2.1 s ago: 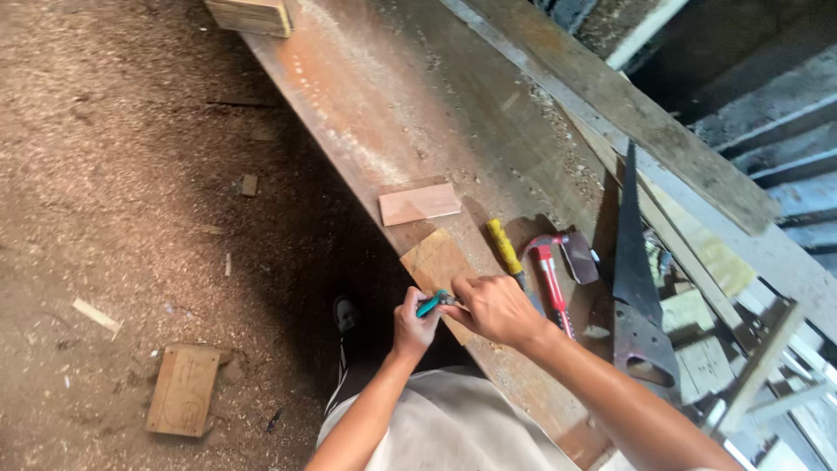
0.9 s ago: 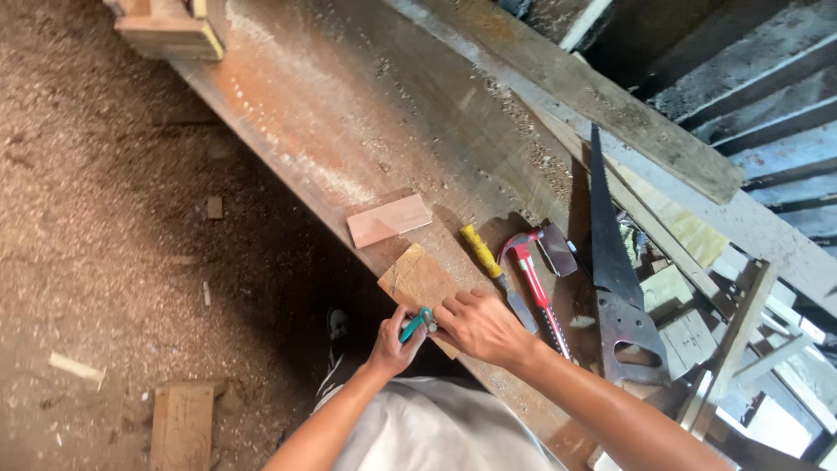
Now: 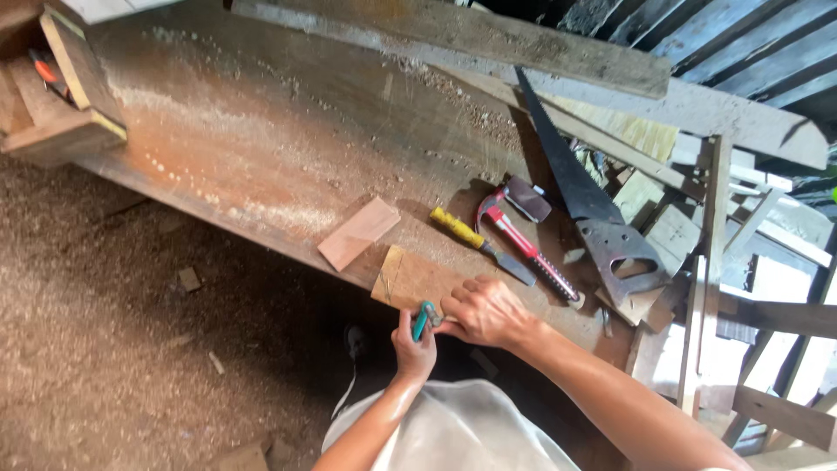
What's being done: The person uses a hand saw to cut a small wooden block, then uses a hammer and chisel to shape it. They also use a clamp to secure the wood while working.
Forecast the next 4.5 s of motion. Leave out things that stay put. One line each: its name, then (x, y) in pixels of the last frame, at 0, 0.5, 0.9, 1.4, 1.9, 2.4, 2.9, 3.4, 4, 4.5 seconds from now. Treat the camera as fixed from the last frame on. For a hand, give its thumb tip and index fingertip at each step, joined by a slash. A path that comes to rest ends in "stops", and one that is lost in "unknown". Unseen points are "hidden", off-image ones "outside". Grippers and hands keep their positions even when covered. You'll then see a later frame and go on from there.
teal C-clamp: (424, 319) (419, 318) (419, 320) (424, 333) (438, 336) (429, 328) (441, 325) (451, 333) (448, 342) (441, 342)
left hand: (429, 316)/(423, 311) (428, 317)/(419, 312) (429, 321)/(418, 315) (439, 334)/(426, 320) (430, 345)/(420, 314) (396, 307)/(414, 316) (435, 308)/(445, 312) (448, 345)/(459, 321) (452, 334)/(450, 324) (444, 342)/(458, 327)
right hand: (437, 329)/(459, 311) (429, 330)/(454, 318) (424, 338)/(444, 322) (422, 356)/(431, 318) (425, 352)/(431, 313) (425, 346)/(447, 330) (424, 330)/(436, 324) (433, 331)/(440, 329) (419, 349)/(420, 339) (414, 343)/(411, 337)

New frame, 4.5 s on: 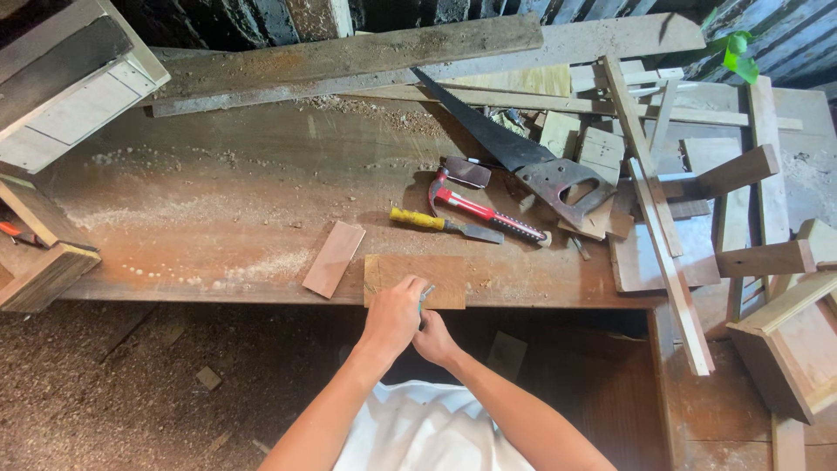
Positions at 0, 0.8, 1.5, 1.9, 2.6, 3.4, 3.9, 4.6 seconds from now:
teal C-clamp: (422, 307) (405, 314) (409, 305) (412, 304) (409, 303) (412, 302) (410, 299) (415, 295)
left hand: (418, 300)/(425, 283) (416, 316)/(405, 306) (425, 310)/(419, 314) (415, 303)/(423, 312) (412, 301)/(419, 299) (418, 295)/(421, 305) (419, 296)/(418, 301) (425, 289)/(412, 273)
right hand: (404, 323)/(400, 320) (390, 317)/(397, 296) (410, 307)/(430, 285) (414, 306)/(434, 284) (408, 299)/(428, 282) (411, 307)/(426, 284) (411, 299)/(436, 276) (418, 297)/(436, 275)

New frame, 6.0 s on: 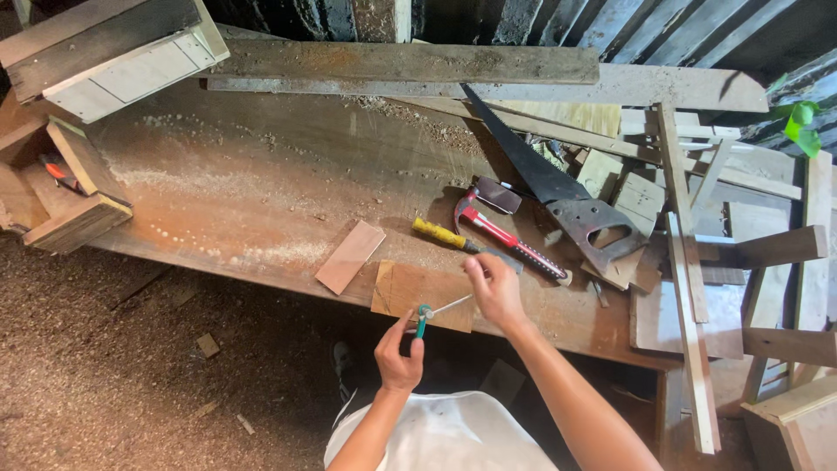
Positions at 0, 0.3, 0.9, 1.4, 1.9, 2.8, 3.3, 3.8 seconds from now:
red claw hammer: (504, 237) (502, 235) (491, 232) (486, 246) (479, 297) (389, 337) stops
yellow-handled chisel: (464, 243) (464, 243) (459, 236) (430, 213) (330, 248) (325, 240) (337, 248) (348, 257)
left hand: (417, 331)/(408, 310) (391, 279)/(393, 276) (428, 245)/(429, 222) (411, 215)/(409, 208) (302, 233)/(303, 226) (334, 203)/(348, 205) (376, 239)/(361, 221) (386, 269)/(372, 269)
right hand: (464, 264)/(468, 266) (483, 241)/(492, 229) (491, 247)/(504, 247) (486, 271)/(490, 274) (480, 328)/(471, 329) (375, 357)/(378, 362) stops

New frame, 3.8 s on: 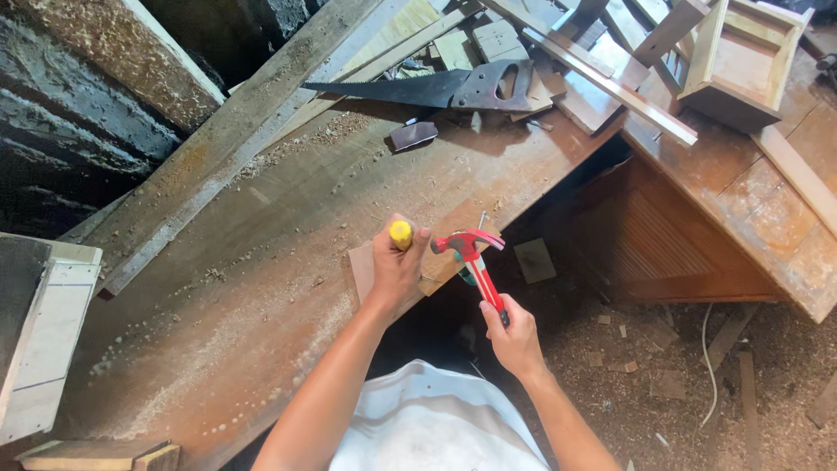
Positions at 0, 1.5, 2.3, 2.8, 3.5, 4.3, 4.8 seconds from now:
red claw hammer: (481, 273) (514, 253) (522, 234) (514, 225) (522, 229) (539, 210) (526, 228)
yellow-handled chisel: (403, 239) (426, 234) (426, 238) (431, 236) (430, 235) (431, 239) (429, 245)
left hand: (428, 229)/(417, 242) (445, 234)/(431, 246) (444, 233)/(435, 243) (448, 236)/(438, 247) (445, 236)/(442, 239) (447, 238)/(435, 252) (446, 241)/(441, 249)
right hand: (483, 303)/(484, 305) (516, 284)/(514, 286) (524, 259)/(535, 258) (523, 251)/(547, 251) (524, 250)/(550, 248) (536, 237)/(550, 233) (528, 257)/(542, 250)

